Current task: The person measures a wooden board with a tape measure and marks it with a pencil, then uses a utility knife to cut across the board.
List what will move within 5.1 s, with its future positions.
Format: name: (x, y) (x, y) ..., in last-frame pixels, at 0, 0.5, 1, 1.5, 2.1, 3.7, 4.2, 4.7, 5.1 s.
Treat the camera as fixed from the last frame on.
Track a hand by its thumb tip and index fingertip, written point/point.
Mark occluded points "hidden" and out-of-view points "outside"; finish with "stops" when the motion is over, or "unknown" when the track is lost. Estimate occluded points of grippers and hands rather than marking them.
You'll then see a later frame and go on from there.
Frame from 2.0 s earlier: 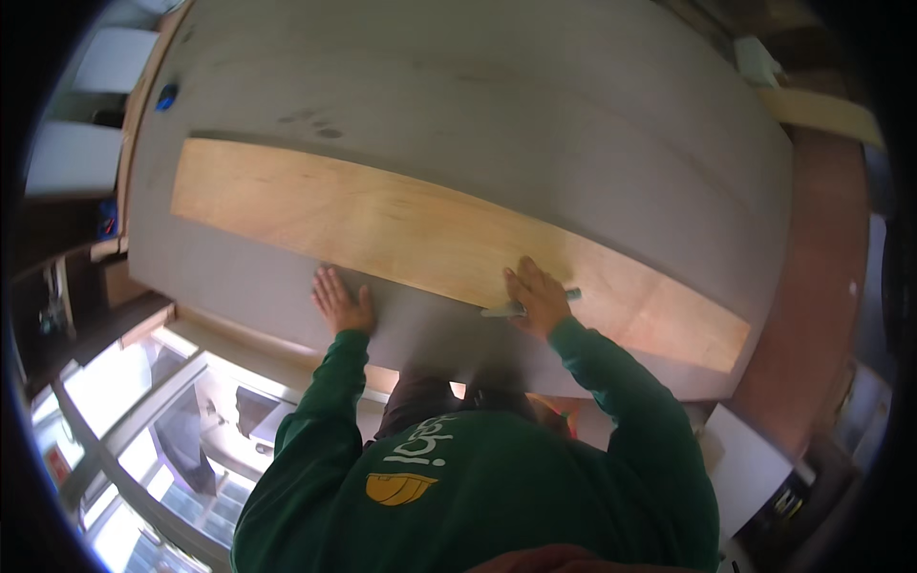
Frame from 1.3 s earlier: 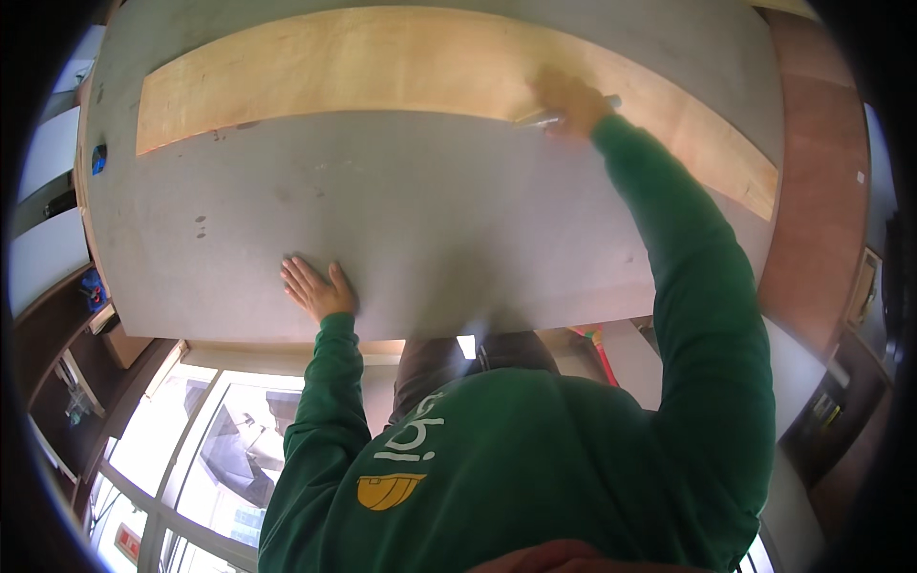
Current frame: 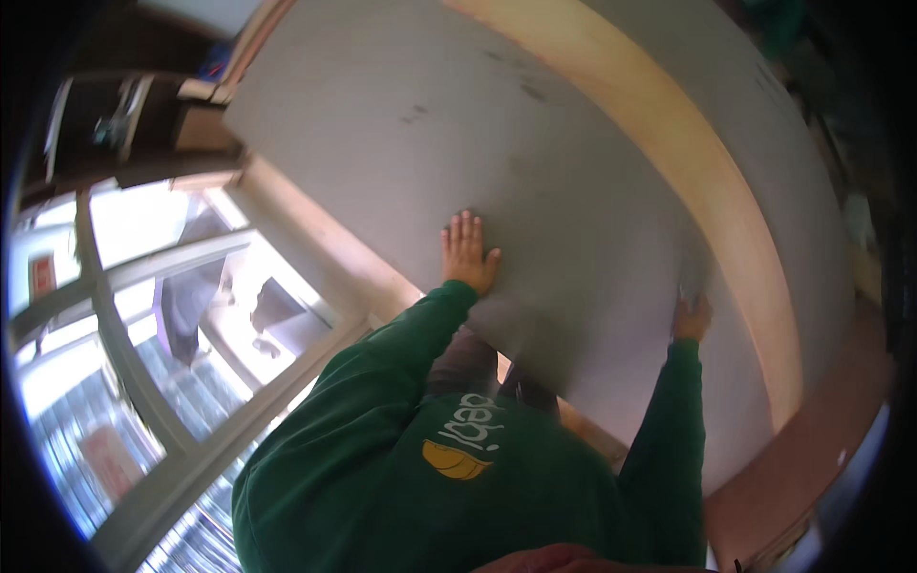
left hand: (493, 255)/(474, 221) (363, 312)/(363, 297) (462, 311)/(448, 312) (440, 455)/(458, 427) (403, 435)/(406, 409) (284, 303)/(288, 306) (248, 269)/(252, 273) (207, 196)/(211, 198) (211, 160)/(212, 162)
right hand: (681, 299)/(698, 294) (567, 419)/(569, 418) (553, 441)/(559, 437) (521, 447)/(515, 448) (522, 435)/(520, 437) (134, 226)/(143, 214) unknown

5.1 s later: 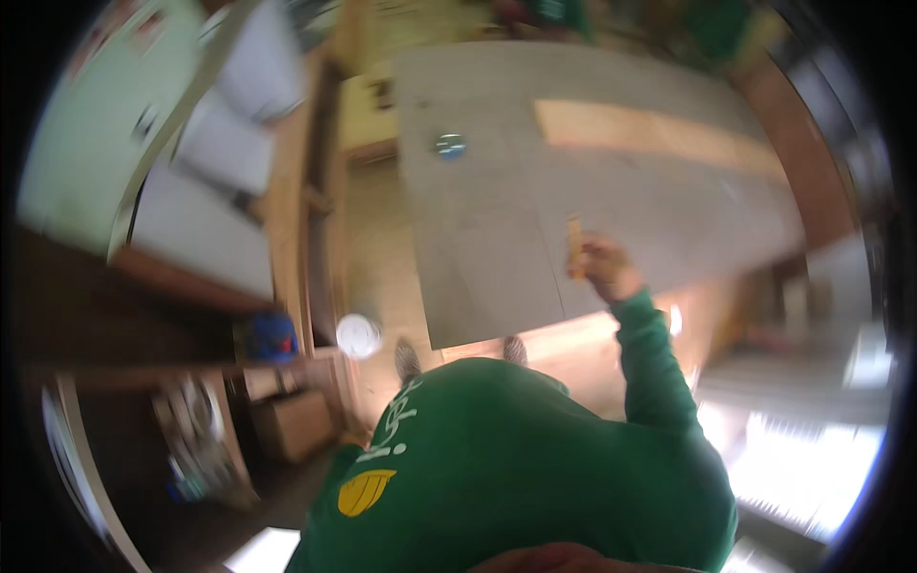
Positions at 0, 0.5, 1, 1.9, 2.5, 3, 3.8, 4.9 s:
yellow pencil: (575, 248) (557, 411) (559, 323) (569, 335) (559, 329) (537, 336) (528, 339) (516, 384)
large gray laminate sheet: (630, 193) (630, 193) (630, 193) (638, 194) (628, 191) (610, 192) (600, 195) (545, 206)
left hand: (365, 425)/(361, 431) (350, 303)/(344, 302) (509, 253)/(504, 261) (543, 257)/(531, 270) (525, 254)/(518, 264) (504, 258)/(497, 266) (497, 260)/(488, 268) (435, 164)/(444, 133)
right hand: (578, 262)/(570, 242) (554, 400)/(548, 407) (558, 310)/(554, 309) (566, 321)/(558, 324) (555, 317)/(547, 326) (532, 325)/(525, 336) (525, 328)/(519, 338) (513, 375)/(509, 384)

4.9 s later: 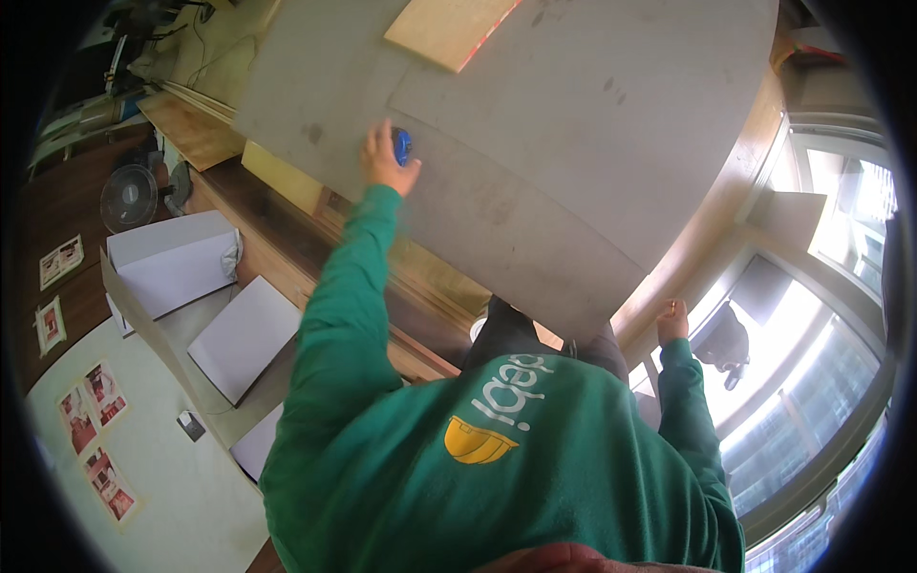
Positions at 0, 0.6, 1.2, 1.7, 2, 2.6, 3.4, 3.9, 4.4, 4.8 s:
blue tape measure: (400, 145) (431, 193) (632, 270) (627, 232) (612, 228) (514, 160) (459, 131) stops
yellow pencil: (671, 307) (562, 297) (650, 284) (672, 269) (658, 262) (656, 269) (657, 251) (657, 237) (620, 215) (613, 209)
left hand: (412, 158)/(384, 122) (441, 202)/(433, 174) (616, 278)/(634, 256) (603, 233)/(625, 217) (591, 230)/(615, 216) (477, 158)/(498, 141) (418, 117)/(455, 123) (422, 111)/(463, 123) stops
right hand: (663, 299)/(663, 308) (552, 292)/(548, 295) (638, 270)/(632, 276) (658, 260)/(655, 263) (646, 253)/(642, 257) (645, 258)/(639, 262) (666, 260)/(656, 270) (678, 237)/(654, 227) (597, 206)/(597, 202) (591, 200)/(591, 200)

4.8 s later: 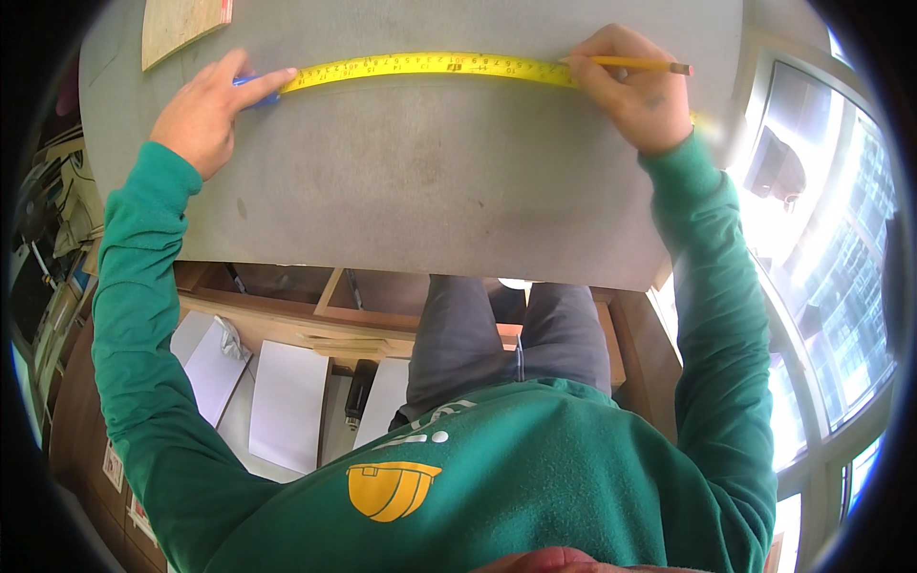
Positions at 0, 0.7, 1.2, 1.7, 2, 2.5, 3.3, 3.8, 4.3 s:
blue tape measure: (256, 92) (254, 93) (254, 93) (255, 92) (254, 92) (255, 92) (273, 150) (308, 226) (308, 283)
yellow pencil: (630, 63) (624, 65) (624, 66) (627, 65) (629, 61) (644, 59) (601, 161) (592, 216) (407, 431)
left hand: (216, 106)/(284, 68) (215, 107)/(284, 67) (216, 108)/(285, 68) (217, 109)/(285, 67) (217, 107)/(285, 67) (219, 107)/(286, 69) (245, 173)/(302, 110) (293, 243)/(310, 158) (317, 297)/(247, 238)
right hand: (580, 61)/(580, 59) (574, 61)/(578, 59) (575, 60)/(577, 58) (576, 57)/(578, 57) (576, 56)/(576, 55) (587, 57)/(583, 54) (580, 139)/(574, 102) (583, 213)/(579, 201) (371, 394)/(324, 386)

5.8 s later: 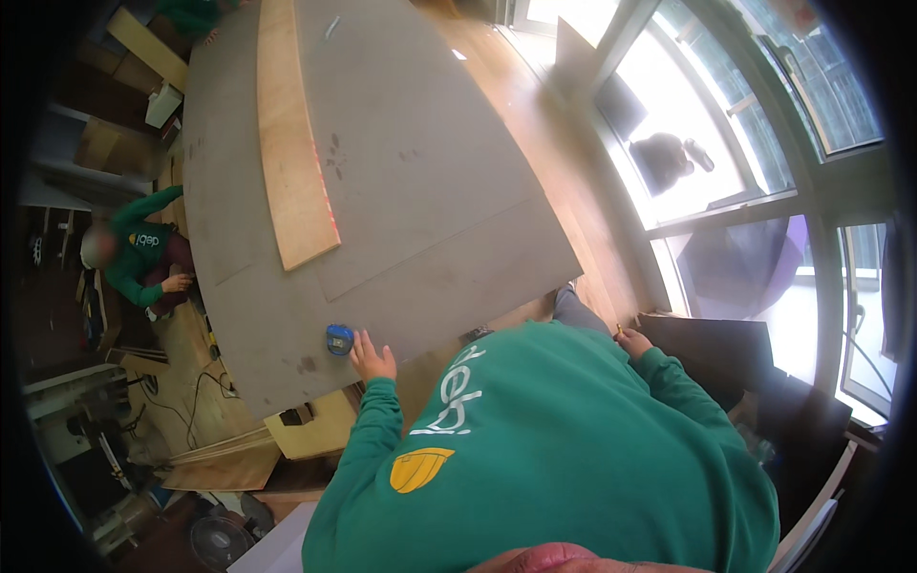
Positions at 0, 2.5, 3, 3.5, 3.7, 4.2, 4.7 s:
left hand: (385, 349)/(363, 332) (531, 334)/(519, 345) (519, 266)/(507, 276) (453, 192)/(447, 204) (402, 139)/(417, 153) (417, 102)/(427, 114) (426, 64)/(421, 72)

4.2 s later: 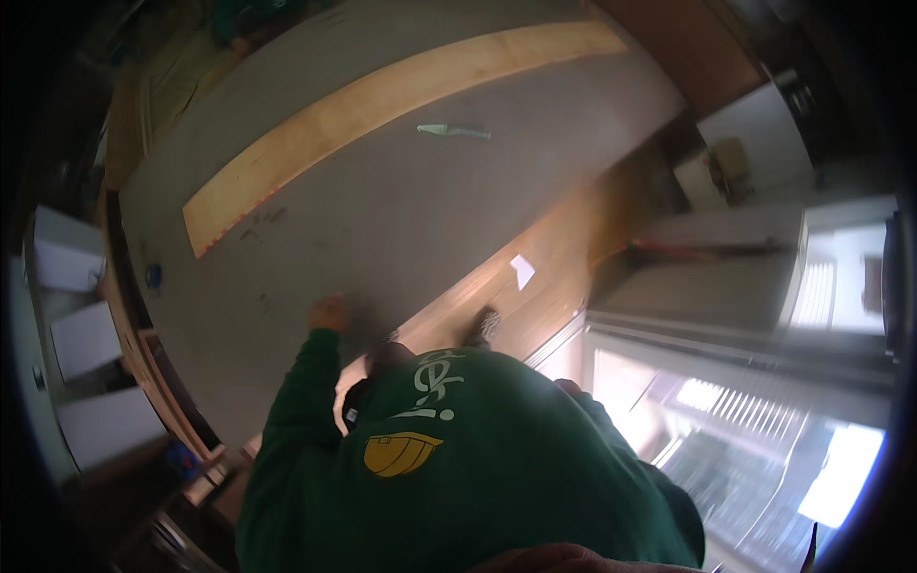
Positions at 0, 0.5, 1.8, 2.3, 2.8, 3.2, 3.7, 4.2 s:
long plywood plank: (380, 96) (380, 96) (432, 109) (422, 114) (423, 112) (416, 117) (439, 171) (447, 160)
pale green utility knife: (453, 132) (453, 132) (513, 85) (483, 74) (479, 79) (510, 76) (573, 53) (572, 74)
left hand: (337, 295)/(334, 306) (386, 296)/(380, 289) (407, 93)/(391, 61) (415, 79)/(392, 65) (409, 66)/(390, 66) (415, 64)/(399, 57) (463, 109)/(463, 94) (488, 106)/(469, 83)
right hand: (545, 389)/(546, 391) (592, 244)/(590, 247) (495, 101)/(490, 107) (466, 90)/(464, 93) (462, 93)/(462, 96) (492, 91)/(489, 96) (580, 77)/(566, 56) (574, 89)/(562, 74)

